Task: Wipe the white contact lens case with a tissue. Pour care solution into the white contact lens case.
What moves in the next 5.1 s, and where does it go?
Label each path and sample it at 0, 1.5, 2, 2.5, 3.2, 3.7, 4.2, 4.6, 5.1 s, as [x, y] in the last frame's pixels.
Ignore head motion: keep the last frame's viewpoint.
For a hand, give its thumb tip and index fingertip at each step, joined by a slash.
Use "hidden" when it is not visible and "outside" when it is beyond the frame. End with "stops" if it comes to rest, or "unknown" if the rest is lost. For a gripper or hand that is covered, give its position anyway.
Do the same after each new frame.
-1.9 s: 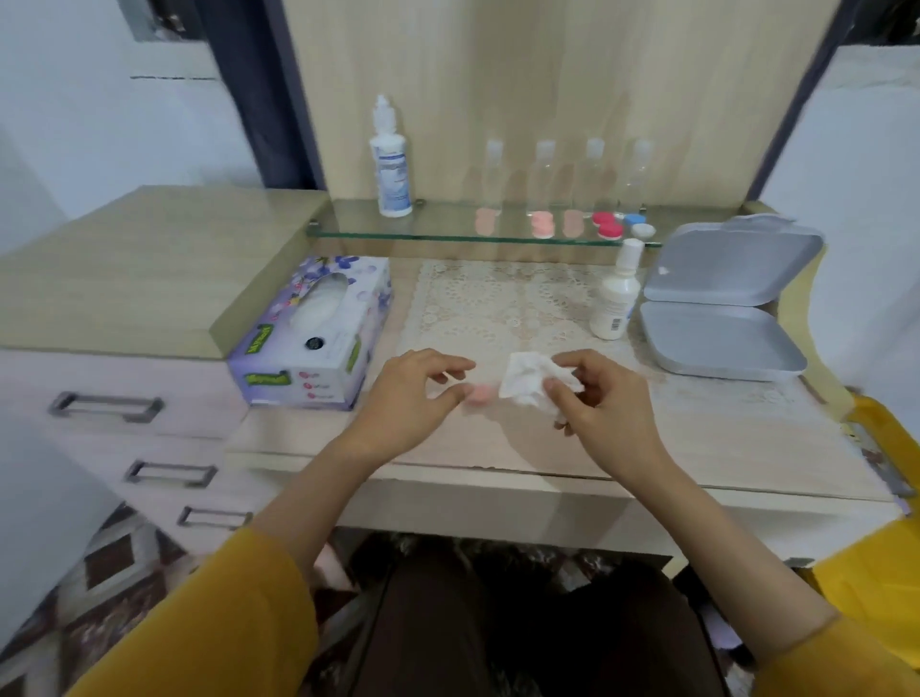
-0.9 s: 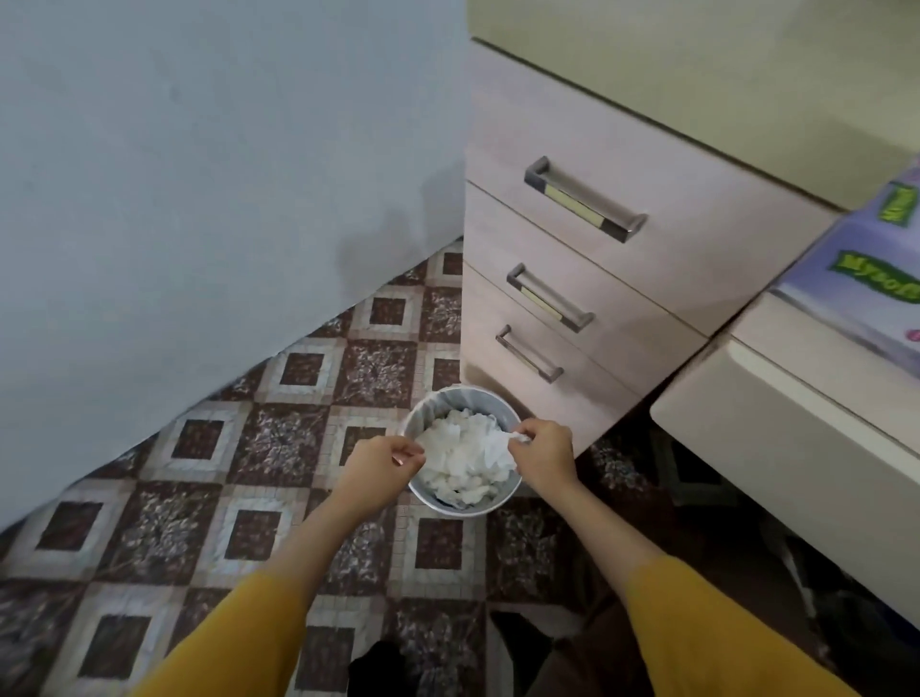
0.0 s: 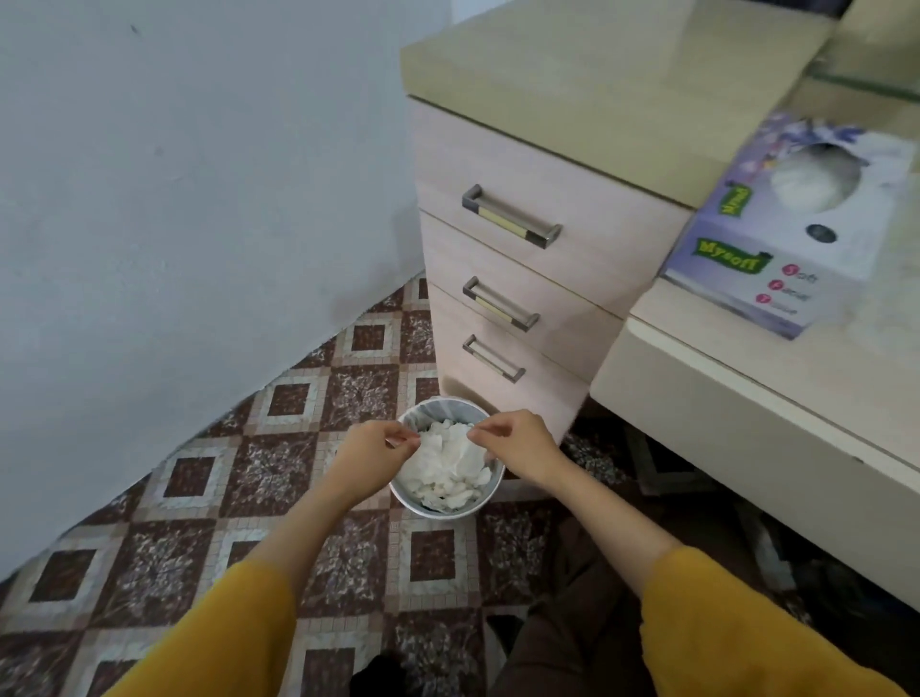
left hand: [416, 435]/[419, 436] outside outside outside outside outside outside outside outside
right hand: [467, 432]/[468, 439] outside outside outside outside outside outside outside outside

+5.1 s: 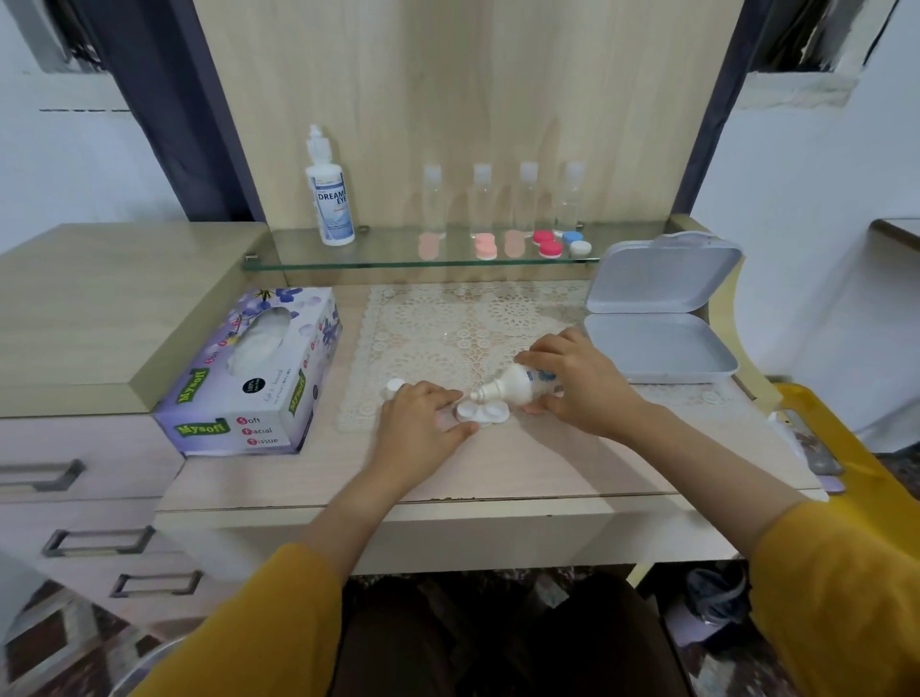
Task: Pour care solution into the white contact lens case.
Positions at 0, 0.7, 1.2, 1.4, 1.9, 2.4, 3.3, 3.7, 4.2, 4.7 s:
small white solution bottle: [519, 385] [515, 383] [515, 384] [515, 385] [539, 380] [544, 380] [546, 384] [548, 372] [572, 378] [577, 376]
white bottle cap: [394, 387] [394, 387] [394, 387] [394, 387] [394, 387] [394, 387] [394, 387] [394, 387] [394, 388] [507, 320]
left hand: [480, 420]/[464, 394] [474, 417]/[471, 406] [476, 417]/[470, 407] [473, 418]/[470, 406] [472, 418]/[471, 405] [472, 417]/[469, 405] [472, 417]/[467, 405] [472, 412]/[465, 391] [403, 391]/[395, 359] [512, 331]/[516, 303]
right hand: [527, 396]/[513, 352] [530, 382]/[502, 350] [540, 399]/[514, 363] [547, 405]/[519, 371] [556, 391]/[531, 349] [567, 395]/[538, 359] [555, 388]/[533, 347] [549, 401]/[551, 355] [563, 391]/[574, 347] [566, 399]/[590, 347]

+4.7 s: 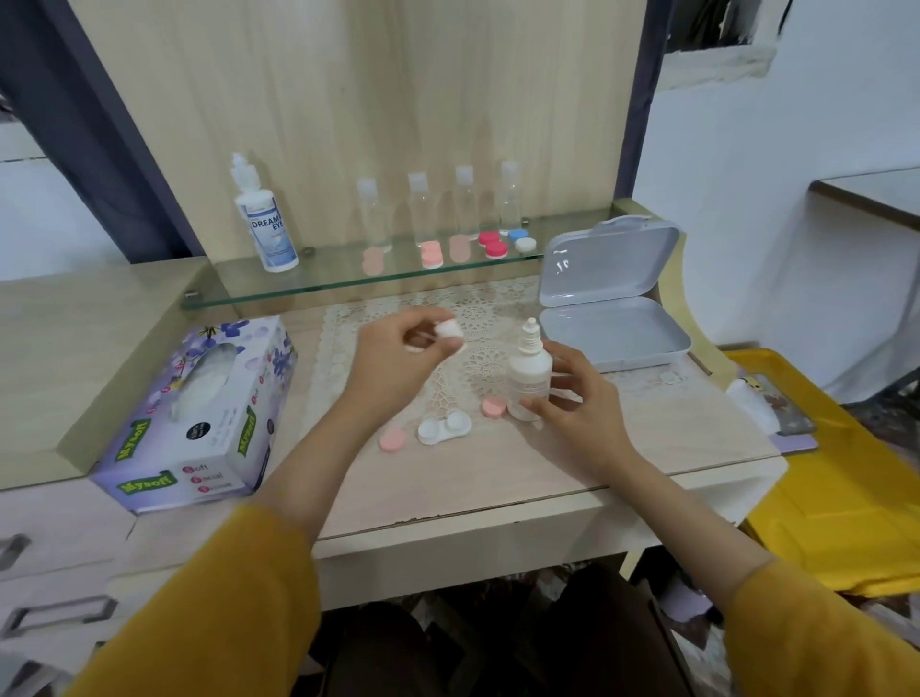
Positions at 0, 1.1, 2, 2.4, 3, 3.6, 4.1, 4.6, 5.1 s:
small white solution bottle: [529, 377] [528, 378] [527, 379] [529, 379] [528, 379] [528, 379] [518, 326] [516, 318] [514, 319]
white bottle cap: [448, 331] [531, 325] [531, 324] [532, 323] [533, 321] [529, 328] [518, 275] stops
left hand: [457, 340]/[457, 311] [525, 336]/[550, 308] [536, 348]/[562, 302] [540, 338]/[554, 308] [550, 327]/[541, 310] [422, 375]/[426, 359] [371, 425]/[368, 402] [371, 421]/[370, 399] [365, 419]/[372, 404]
right hand: [523, 400]/[538, 346] [524, 398]/[536, 342] [524, 398]/[537, 340] [523, 398]/[537, 341] [524, 398]/[538, 338] [513, 391]/[533, 341] [504, 330]/[526, 297] [501, 319]/[528, 293] [493, 348]/[513, 323]

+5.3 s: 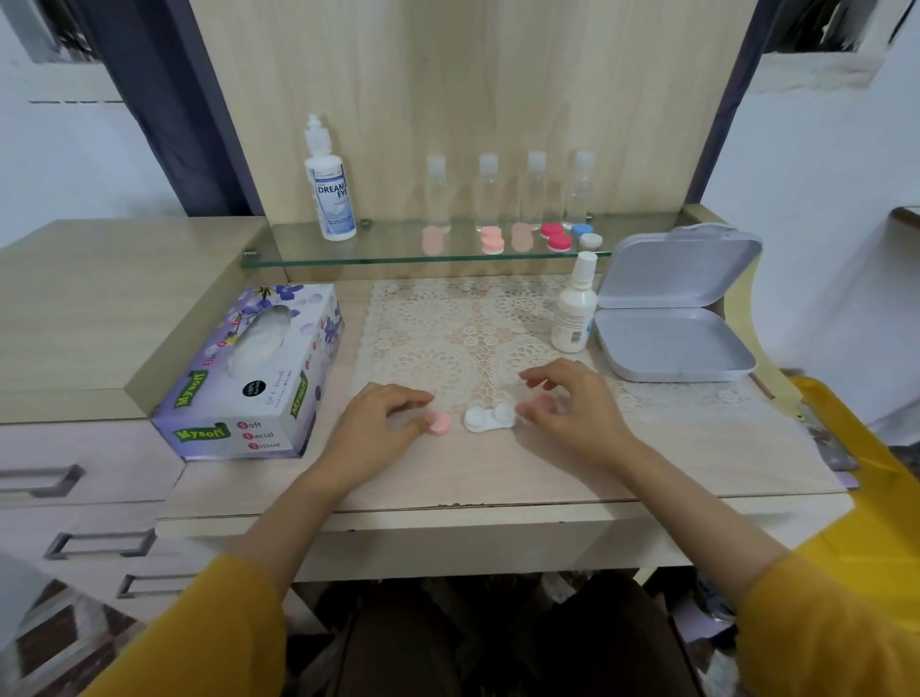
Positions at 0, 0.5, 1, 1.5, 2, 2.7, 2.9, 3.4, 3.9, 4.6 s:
pink lens case cap: [438, 423] [434, 414] [474, 414] [477, 416] [478, 420] [477, 418] [477, 419] stops
pink lens case cap: [540, 404] [540, 404] [540, 404] [540, 404] [540, 404] [540, 404] [541, 406] [512, 403] [504, 423] [506, 424]
left hand: [436, 414]/[434, 395] [445, 422]/[438, 404] [485, 418]/[482, 399] [490, 423]/[485, 406] [475, 423]/[488, 405] [477, 427]/[468, 391] [479, 429]/[472, 391] [483, 430]/[481, 403] [483, 431]/[484, 410] [482, 433]/[483, 414]
right hand: [517, 405]/[518, 376] [503, 416]/[500, 396] [499, 420]/[498, 403] [495, 423]/[498, 403] [499, 422]/[496, 402] [532, 407]/[525, 383] [542, 395]/[533, 406] [519, 404]/[493, 395] [510, 416]/[508, 417] [505, 422]/[486, 412]

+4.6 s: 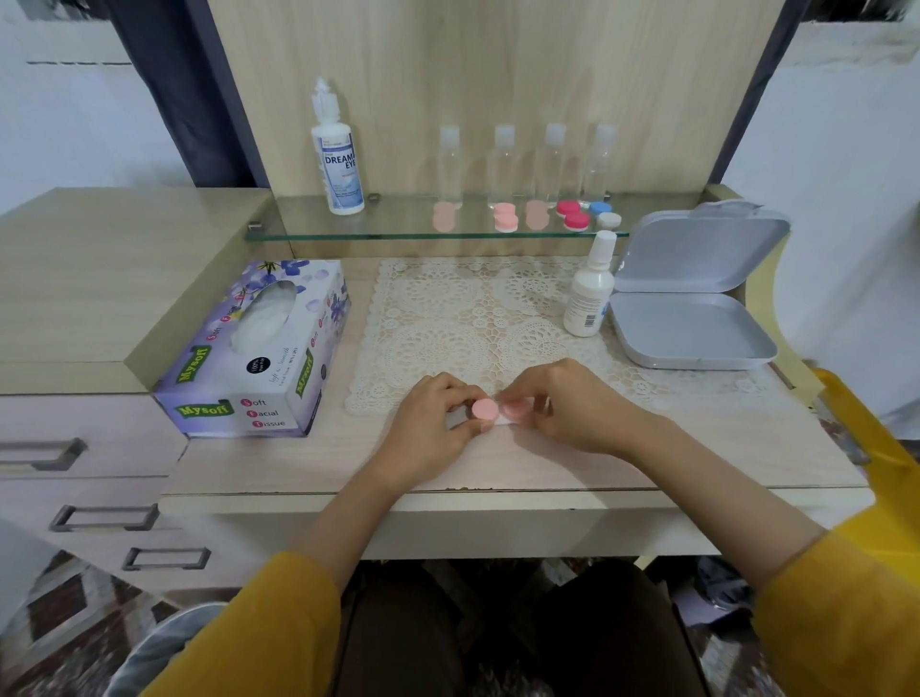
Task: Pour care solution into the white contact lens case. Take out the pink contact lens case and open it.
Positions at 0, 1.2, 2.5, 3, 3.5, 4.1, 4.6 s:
white contact lens case: [500, 415] [506, 410] [487, 211] [484, 213] hidden hidden [478, 219]
pink lens case cap: [484, 410] [493, 410] [484, 211] [482, 214] hidden hidden [478, 219]
pink lens case cap: [516, 408] [517, 397] [486, 200] [482, 205] hidden hidden [476, 207]
white base of pink lens case: [506, 220] [506, 220] [506, 220] [506, 220] [508, 216] [509, 222] [510, 388]
pink lens case cap: [506, 220] [506, 220] [506, 220] [506, 220] [508, 217] [508, 225] [502, 391]
pink lens case cap: [505, 208] [505, 208] [505, 208] [505, 208] [506, 207] [510, 208] [516, 373]
left hand: [491, 416]/[492, 398] [496, 419]/[499, 390] [483, 219]/[464, 220] [482, 221]/[463, 224] [524, 217]/[521, 195] [523, 221]/[519, 206] [501, 400]/[511, 383]
right hand: [515, 406]/[496, 396] [543, 394]/[543, 367] [570, 404]/[575, 380] [569, 405]/[575, 380] [570, 404]/[575, 380] [569, 405]/[574, 384] [569, 402]/[573, 363]

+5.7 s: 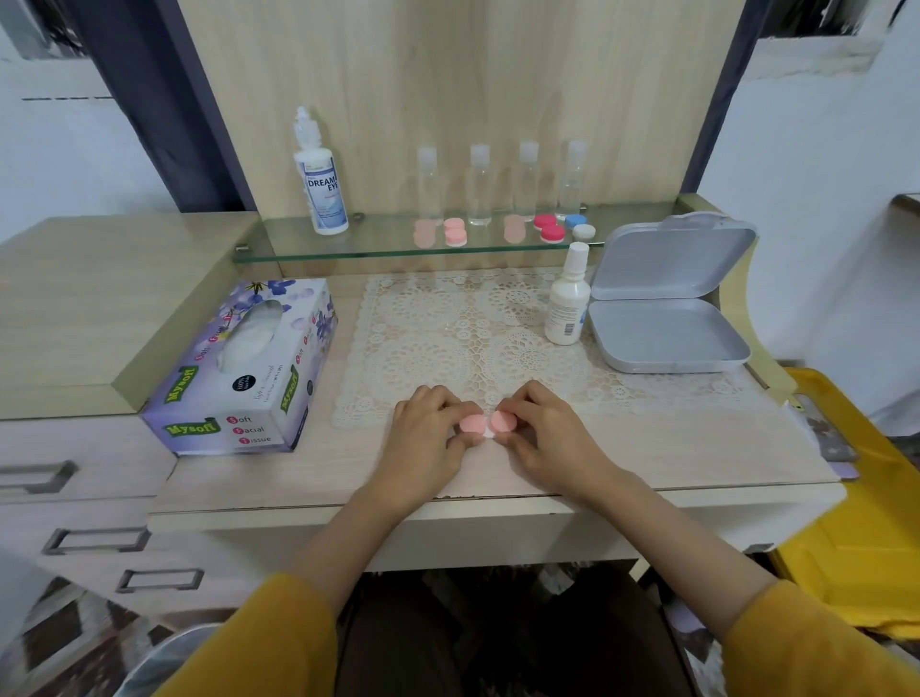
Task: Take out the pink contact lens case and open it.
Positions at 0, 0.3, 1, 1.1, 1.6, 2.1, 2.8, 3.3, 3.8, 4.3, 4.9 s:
white base of pink lens case: [487, 428] [487, 428] [485, 427] [486, 427] [482, 426] [482, 426] [482, 428] [481, 428] [485, 426] [485, 425] [508, 402]
pink lens case cap: [473, 424] [473, 422] [472, 420] [472, 421] [430, 422] [439, 429] stops
pink lens case cap: [502, 421] [502, 419] [501, 420] [501, 420] [499, 421] [499, 423] [499, 424] [498, 425] [524, 413] [526, 420] hidden
left hand: [481, 426]/[482, 405] [481, 428]/[481, 388] [467, 429]/[483, 396] [477, 431]/[485, 401] [447, 440]/[439, 411] [484, 434]/[480, 409] [482, 435]/[480, 407] [482, 438]/[471, 413] [479, 438]/[473, 412] [481, 434]/[472, 411] [477, 436]/[470, 404]
right hand: [496, 432]/[495, 424] [497, 432]/[496, 423] [496, 432]/[494, 419] [495, 431]/[493, 418] [495, 431]/[491, 417] [481, 437]/[487, 414] [494, 436]/[493, 412] [494, 434]/[478, 417] [518, 409]/[515, 402] [491, 437]/[493, 403] [514, 414]/[518, 398]

